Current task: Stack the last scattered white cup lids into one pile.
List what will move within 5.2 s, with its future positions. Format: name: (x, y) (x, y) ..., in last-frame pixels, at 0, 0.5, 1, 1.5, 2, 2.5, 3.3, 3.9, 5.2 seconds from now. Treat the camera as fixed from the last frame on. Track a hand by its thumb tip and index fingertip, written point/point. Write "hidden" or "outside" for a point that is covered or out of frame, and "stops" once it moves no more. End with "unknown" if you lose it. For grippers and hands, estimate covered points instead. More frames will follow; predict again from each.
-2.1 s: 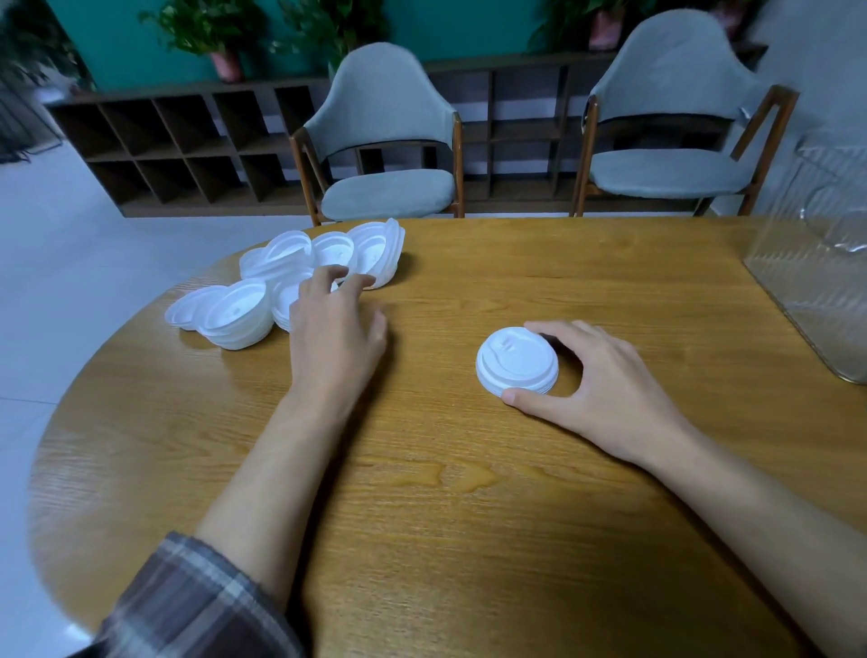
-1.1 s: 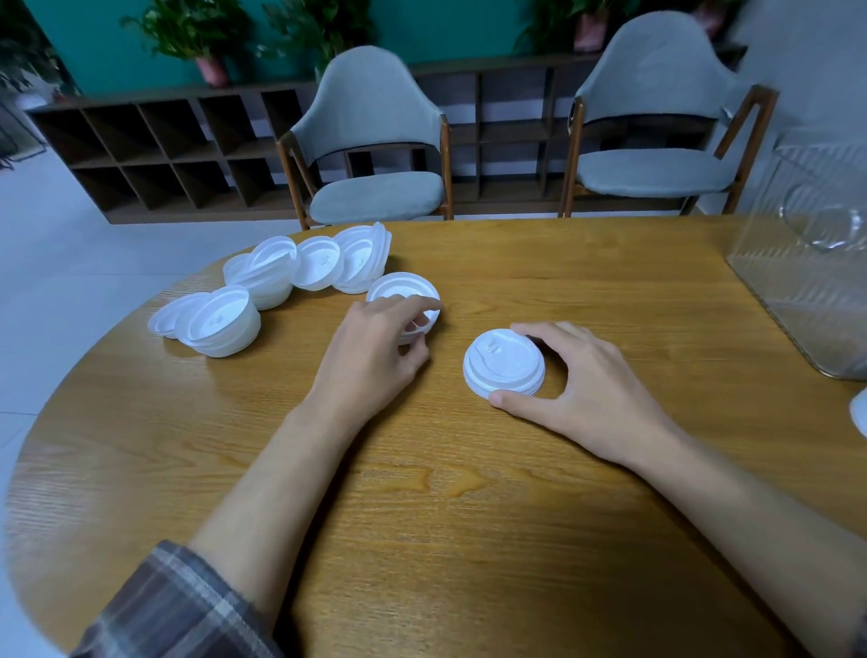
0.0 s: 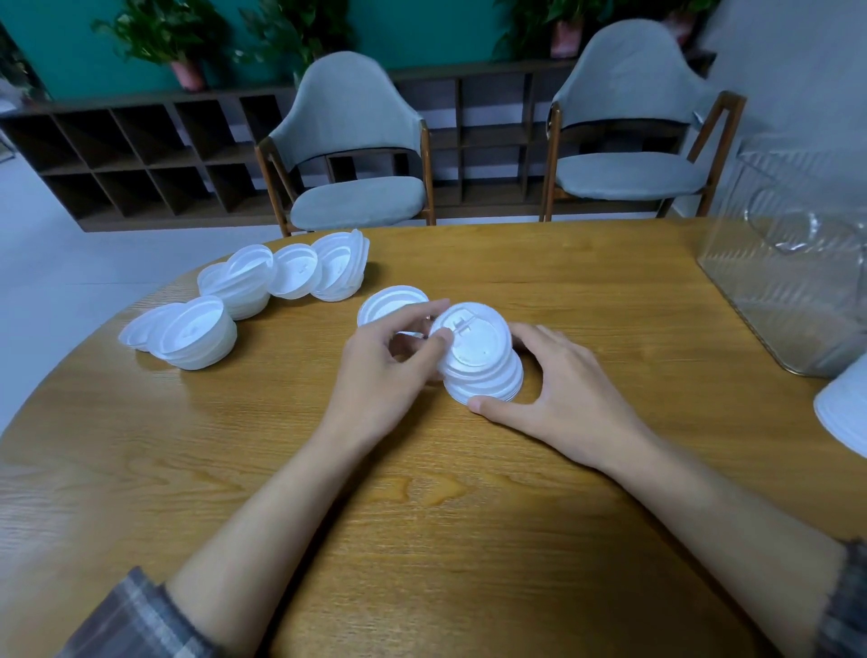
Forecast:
white cup lid: (470, 336) (482, 357) (481, 362) (481, 364) (481, 364) (481, 364) hidden hidden hidden
white cup lid: (393, 309) (393, 309) (393, 309) (391, 308) (424, 297) (474, 336) (480, 358) (481, 358) hidden
white cup lid: hidden hidden hidden hidden (387, 321) (387, 321) (387, 321) (392, 315) (469, 352)
left hand: (447, 330)/(452, 304) (461, 349)/(462, 336) (463, 348)/(469, 344) (397, 341)/(411, 317) (418, 315)/(416, 280) (445, 340)/(456, 316) (468, 360)/(466, 336) (394, 347)/(412, 323) (481, 365)/(450, 324)

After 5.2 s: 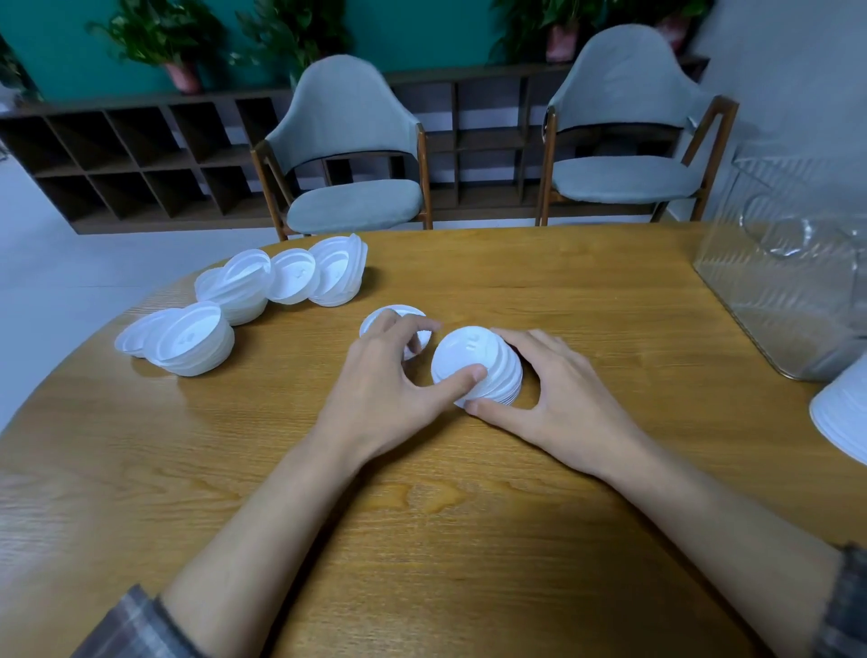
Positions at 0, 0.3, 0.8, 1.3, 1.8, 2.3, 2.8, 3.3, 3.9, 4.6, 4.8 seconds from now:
white cup lid: (396, 328) (396, 328) (396, 328) (396, 328) (400, 327) (418, 313) (464, 345) (470, 357) (478, 358) stops
left hand: (480, 371)/(449, 329) (471, 387)/(465, 318) (513, 384)/(464, 348) (476, 345)/(460, 344) (405, 355)/(421, 320) (405, 328)/(406, 300) (452, 350)/(445, 334) (471, 380)/(466, 318) (511, 385)/(457, 354) (384, 329)/(373, 293) (364, 309)/(348, 265)
right hand: (468, 404)/(483, 331) (468, 400)/(486, 324) (471, 405)/(491, 313) (464, 406)/(488, 318) (470, 408)/(482, 321) (469, 404)/(481, 327) (469, 404)/(486, 321) (468, 402)/(487, 321) (461, 414)/(490, 315) (463, 408)/(487, 320) (462, 407)/(485, 320)

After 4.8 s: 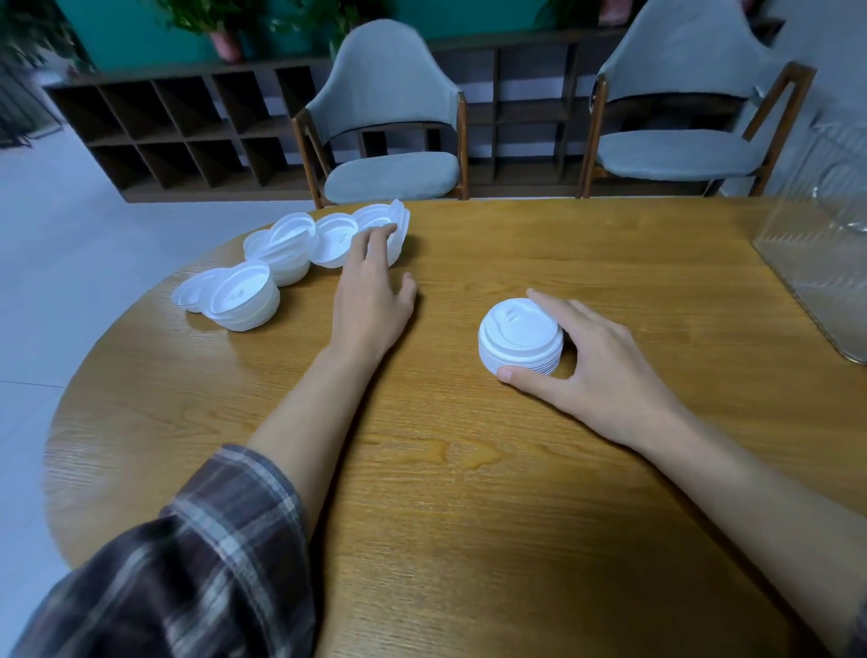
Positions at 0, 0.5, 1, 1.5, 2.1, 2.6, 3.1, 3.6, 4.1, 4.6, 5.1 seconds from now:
white cup lid: (398, 229) (394, 228) (438, 272) (435, 270) (475, 280) (504, 306) (522, 319) (526, 324) stops
white cup lid: (377, 221) (375, 219) (426, 266) (446, 269) (446, 269) (446, 269) (446, 269) (446, 269) (446, 269) (453, 280) (479, 266)
left hand: (405, 275)/(391, 230) (393, 257)/(380, 258) (435, 299)/(427, 284) (443, 272)/(439, 243) (446, 275)/(450, 251) (481, 306)/(492, 286) (522, 313)/(500, 289) (536, 346)/(519, 303) (481, 292)/(474, 278) (452, 313)/(466, 281) (468, 279)/(470, 243)
right hand: (503, 372)/(528, 288) (503, 373)/(524, 288) (501, 373)/(525, 290) (506, 372)/(531, 292) (507, 366)/(533, 288) (508, 366)/(540, 276) (509, 367)/(529, 289) (507, 373)/(539, 271) (507, 369)/(539, 280) stops

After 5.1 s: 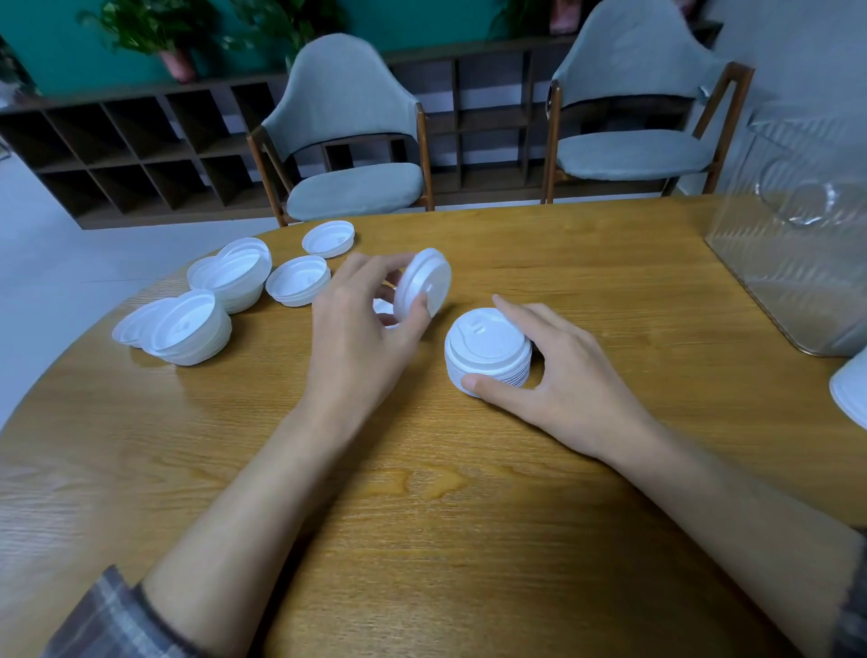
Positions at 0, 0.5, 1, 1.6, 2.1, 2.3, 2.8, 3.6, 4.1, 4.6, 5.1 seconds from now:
white cup lid: (423, 286) (474, 313) (488, 333) (486, 336) (488, 337) (488, 337) (488, 337) hidden hidden hidden hidden
white cup lid: (385, 312) (385, 312) (385, 312) (385, 312) (400, 317) (399, 307) (421, 289) (471, 317) (483, 333) stops
left hand: (421, 296)/(420, 259) (433, 312)/(449, 298) (462, 315)/(466, 316) (488, 333)/(470, 330) (420, 337)/(415, 309) (410, 331)/(420, 306) (409, 300)/(414, 256) (455, 316)/(461, 293) (483, 342)/(476, 309) (392, 294)/(386, 282) (331, 308)/(337, 285)
right hand: (467, 381)/(494, 295) (465, 384)/(502, 272) (467, 384)/(494, 281) (466, 381)/(500, 287) (468, 382)/(500, 286) (468, 382)/(500, 287) (469, 375)/(502, 288) (470, 376)/(496, 277) stops

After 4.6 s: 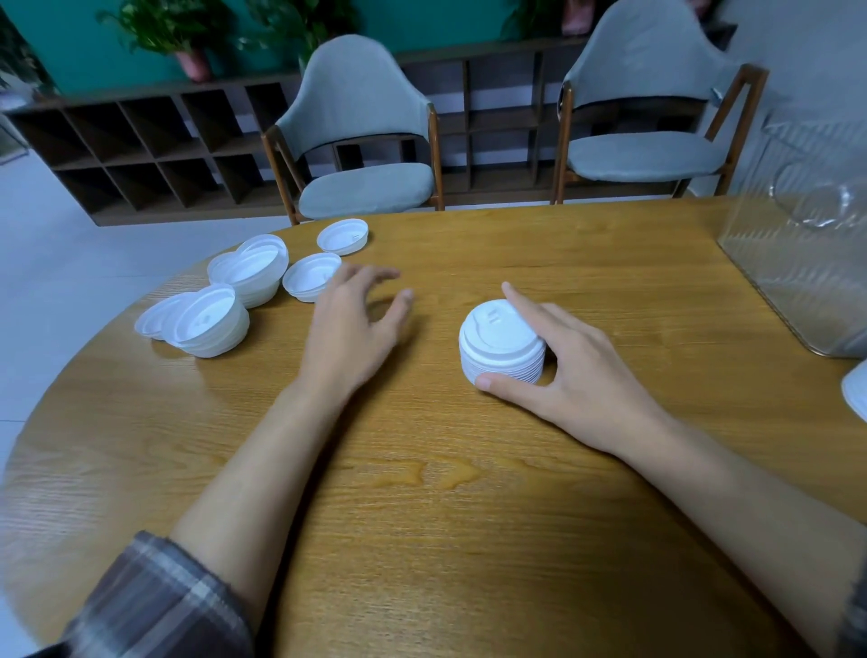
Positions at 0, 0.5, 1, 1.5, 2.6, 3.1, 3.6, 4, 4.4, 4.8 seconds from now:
white cup lid: (312, 274) (328, 277) (400, 295) (423, 277) (502, 327) (502, 328) (502, 328) (502, 328) hidden hidden
white cup lid: hidden hidden hidden (403, 313) (403, 313) (403, 313) (411, 303) (433, 274) (480, 308) (498, 324)
left hand: (407, 291)/(401, 279) (347, 304)/(353, 282) (413, 311)/(409, 298) (395, 273)/(396, 255) (484, 313)/(484, 302) (435, 290)/(437, 301) (421, 324)/(414, 299) (437, 292)/(410, 256) (467, 298)/(466, 298) (492, 312)/(484, 310)

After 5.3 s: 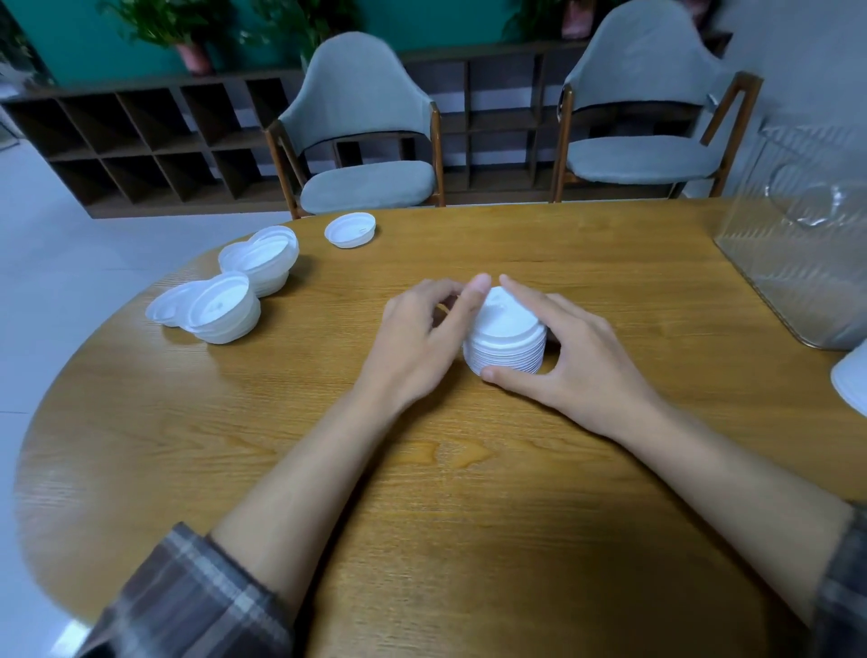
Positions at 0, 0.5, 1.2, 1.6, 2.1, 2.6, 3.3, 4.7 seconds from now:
white cup lid: (264, 254) (264, 254) (267, 251) (292, 255) (421, 287) (454, 281) (527, 287) (550, 313)
nested white cup lids: (260, 271) (260, 271) (263, 272) (289, 276) (373, 267) (411, 266) stops
nested white cup lids: (221, 308) (221, 308) (221, 313) (252, 321) (356, 333) (402, 339) stops
white cup lid: (172, 304) (172, 304) hidden hidden (279, 304) (339, 308) stops
left hand: (482, 279)/(482, 315) (357, 299)/(341, 267) (257, 242)/(252, 248) (289, 262)/(285, 257) (400, 269)/(394, 259) (425, 269)/(425, 273) (485, 298)/(490, 280) (493, 392)/(488, 322)
right hand: (487, 375)/(505, 278) (436, 382)/(450, 284) (405, 371)/(415, 274) (405, 372)/(414, 275) (473, 386)/(483, 284) (520, 385)/(533, 282) (521, 364)/(559, 260) (529, 363)/(548, 273)

